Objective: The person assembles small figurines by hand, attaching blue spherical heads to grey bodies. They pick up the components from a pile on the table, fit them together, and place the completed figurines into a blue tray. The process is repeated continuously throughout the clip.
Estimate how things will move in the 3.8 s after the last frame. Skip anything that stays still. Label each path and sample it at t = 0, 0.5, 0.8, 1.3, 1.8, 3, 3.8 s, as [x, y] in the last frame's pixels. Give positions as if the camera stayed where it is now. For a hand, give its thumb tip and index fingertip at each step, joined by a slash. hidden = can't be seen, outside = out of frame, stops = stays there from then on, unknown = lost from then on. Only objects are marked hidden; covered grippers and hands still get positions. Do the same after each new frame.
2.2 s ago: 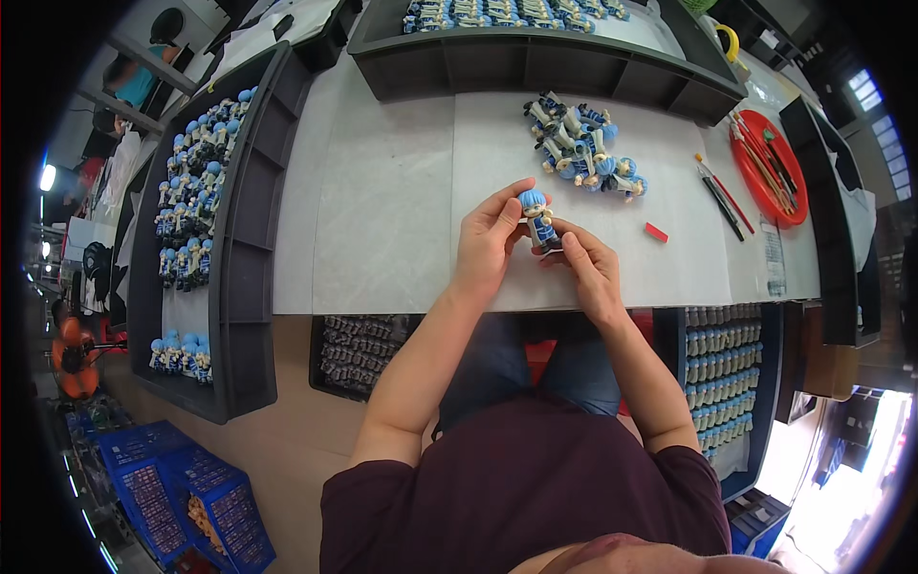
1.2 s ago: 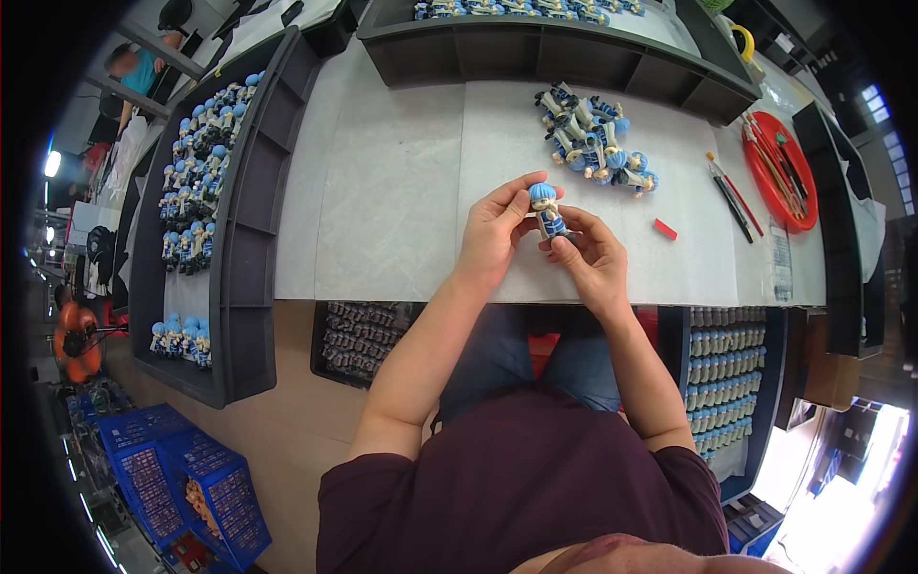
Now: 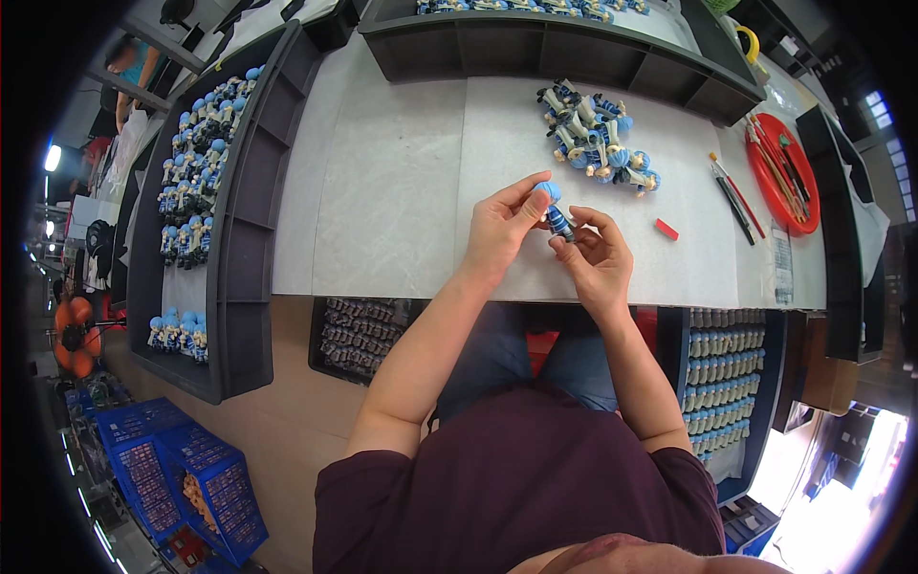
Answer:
blue-haired figurine: [555, 212] [558, 205] [555, 207] [556, 209] [558, 210] [718, 466] hidden
left hand: [539, 190]/[548, 177] [536, 199]/[545, 170] [534, 200]/[542, 174] [536, 205]/[541, 169] [533, 208]/[542, 172] [512, 196]/[522, 175] [544, 218]/[550, 195]
right hand: [555, 243]/[572, 206] [562, 234]/[582, 199] [559, 237]/[580, 200] [557, 241]/[577, 201] [555, 238]/[575, 204] [715, 469]/[722, 470] [765, 396]/[773, 392]

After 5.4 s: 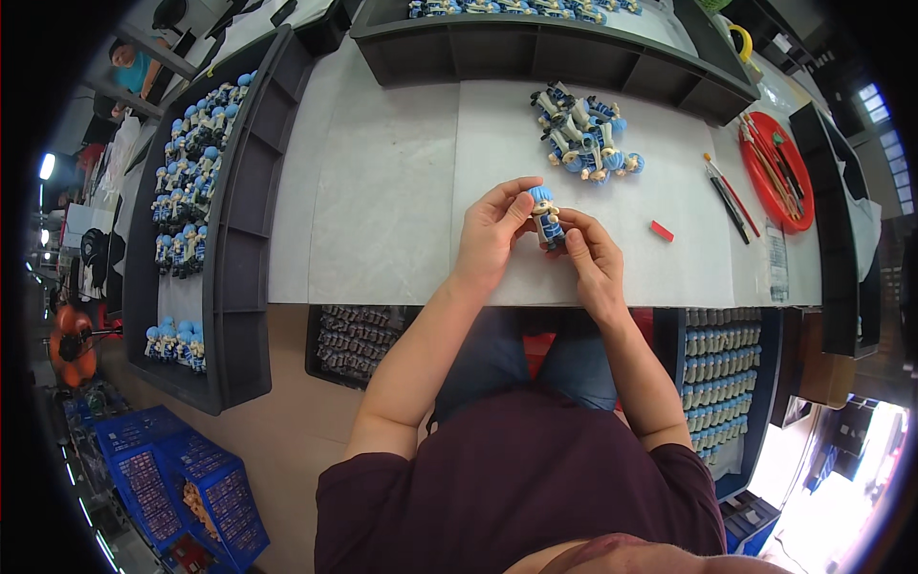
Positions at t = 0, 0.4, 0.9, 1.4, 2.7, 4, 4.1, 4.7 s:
blue-haired figurine: [546, 218] [545, 216] [550, 213] [554, 206] [552, 217] [706, 309] [723, 327] [717, 448]
left hand: [526, 195]/[539, 181] [521, 188]/[536, 179] [534, 196]/[542, 181] [532, 207]/[536, 173] [540, 216]/[542, 191] [504, 196]/[514, 182] [503, 196]/[511, 181] [487, 190]/[494, 181]
right hand: [570, 230]/[556, 210] [550, 244]/[555, 209] [555, 242]/[571, 206] [560, 234]/[578, 204] [558, 232]/[569, 211] [707, 330]/[721, 322] [730, 347]/[743, 341] [716, 453]/[723, 451]

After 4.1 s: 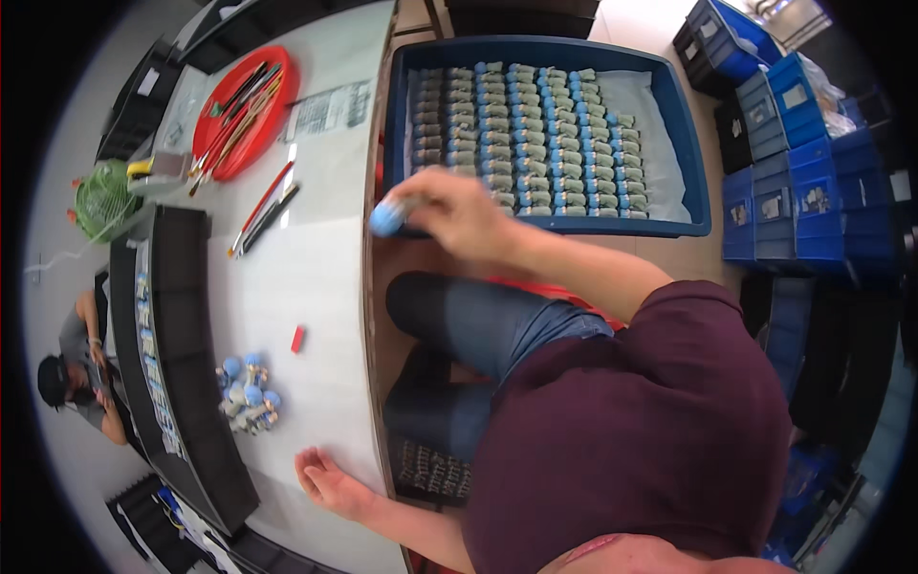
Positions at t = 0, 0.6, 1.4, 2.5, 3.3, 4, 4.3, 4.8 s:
blue-haired figurine: [397, 214] [618, 103] hidden hidden hidden hidden hidden hidden
blue-haired figurine: hidden hidden hidden [239, 375] [306, 459] stops
left hand: [305, 471]/[297, 455] [306, 476]/[299, 464] [317, 450]/[306, 442] [323, 428]/[312, 421] [294, 476]/[283, 457] [293, 477]/[286, 455] [294, 474]/[287, 453] [300, 469]/[286, 454]
right hand: [413, 212]/[401, 194] [623, 109]/[621, 99] [563, 59]/[565, 38] [243, 385]/[229, 368] [325, 458]/[298, 446] [326, 453]/[311, 442] [334, 457]/[308, 440] [330, 448]/[293, 432]

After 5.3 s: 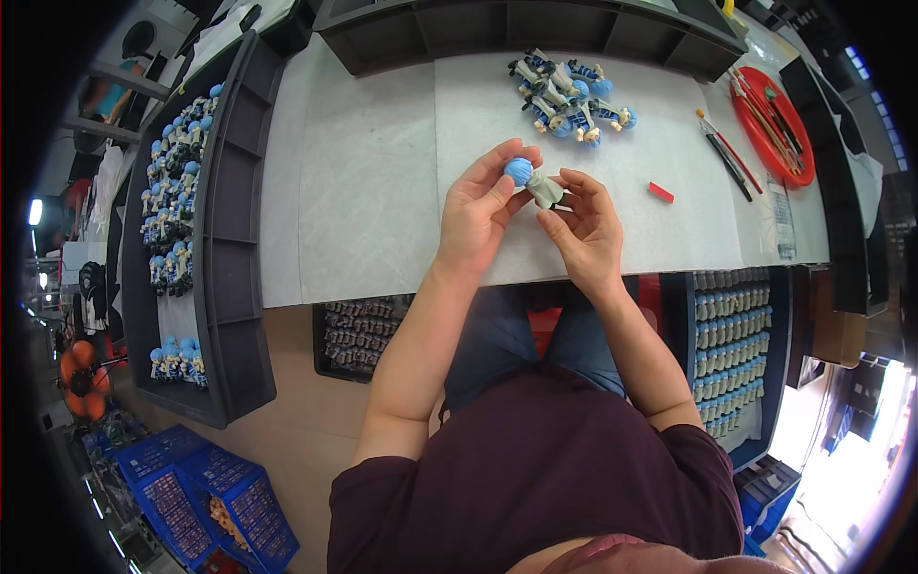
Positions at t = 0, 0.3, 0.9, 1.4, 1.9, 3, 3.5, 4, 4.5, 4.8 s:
blue-haired figurine: [534, 182] [540, 184] [787, 362] [741, 414] [737, 413] [709, 308] [585, 210] [581, 209] [577, 198] [589, 193]
small red block: [660, 192] [660, 192] [660, 192] [660, 192] [660, 192] [660, 192] [658, 189] [669, 187] [673, 182] [680, 192]
left hand: [512, 173]/[518, 141] [515, 183]/[519, 140] [499, 178]/[510, 159] [492, 171]/[499, 150] [490, 170]/[498, 150] [623, 259]/[633, 225] [557, 191]/[578, 180] [554, 190]/[573, 179] [546, 178]/[568, 170] [566, 174]/[585, 172]
right hand: [542, 215]/[564, 172] [544, 209]/[561, 175] [779, 368]/[786, 367] [741, 417]/[744, 418] [734, 424]/[740, 422] [723, 320]/[721, 310] [660, 193]/[664, 178] [671, 192]/[673, 181] [676, 186]/[678, 175] [685, 181]/[688, 170]

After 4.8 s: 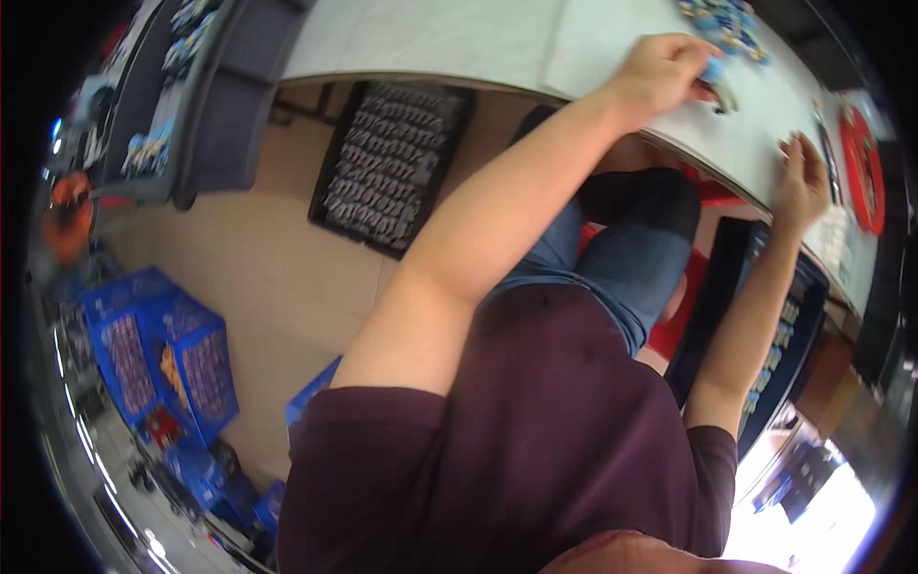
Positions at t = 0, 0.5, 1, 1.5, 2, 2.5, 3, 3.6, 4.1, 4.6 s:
small red block: [785, 146] [789, 150] [769, 124] [743, 96] [739, 103] [768, 109] [775, 121] [734, 97] [734, 90] [738, 99]
left hand: [702, 51]/[717, 63] [693, 51]/[709, 57] [685, 48]/[705, 58] [689, 51]/[709, 61] [685, 50]/[704, 59] [698, 68]/[705, 56] [700, 57]/[707, 55] [703, 75]/[706, 61] [705, 88]/[709, 71] [699, 86]/[704, 64]
right hand: [792, 139]/[796, 133] [799, 144]/[800, 138] [672, 135]/[672, 106] [746, 103]/[748, 95] [734, 111]/[743, 101] [775, 118]/[766, 106] [782, 131]/[778, 120] [738, 99]/[750, 87] [733, 90]/[744, 86] [718, 83]/[739, 84]

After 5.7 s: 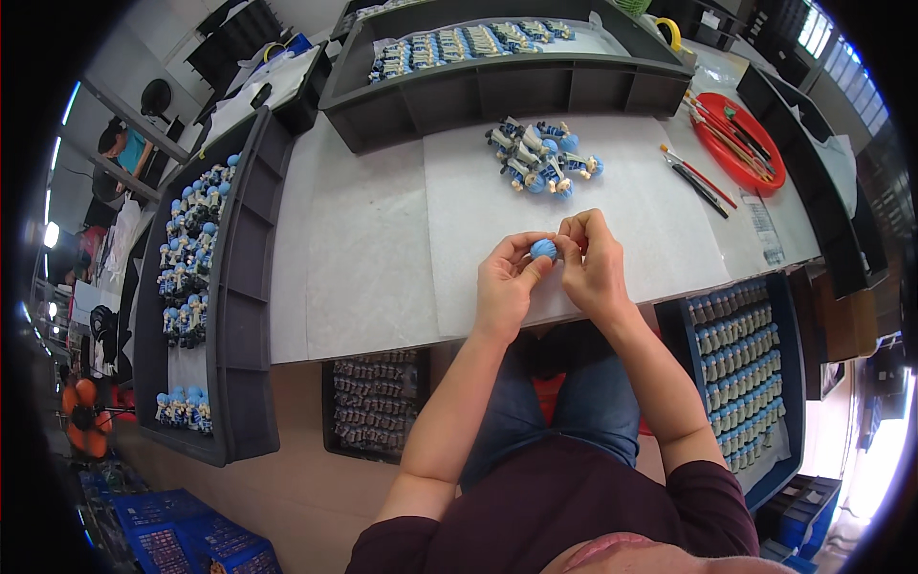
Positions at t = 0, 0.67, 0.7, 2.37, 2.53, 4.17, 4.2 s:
blue-haired figurine: [548, 253] [556, 250] [553, 250] [780, 339] [789, 422] hidden hidden
left hand: [549, 258]/[548, 236] [542, 251]/[547, 230] [540, 251]/[546, 230] [504, 251]/[513, 224] [503, 247]/[511, 222] [561, 266]/[570, 250] [560, 266]/[569, 249]
right hand: [570, 235]/[578, 229] [604, 235]/[614, 210] [594, 246]/[602, 218] [778, 347]/[787, 340] [785, 423]/[791, 421] [583, 182]/[581, 143] [585, 182]/[583, 142]

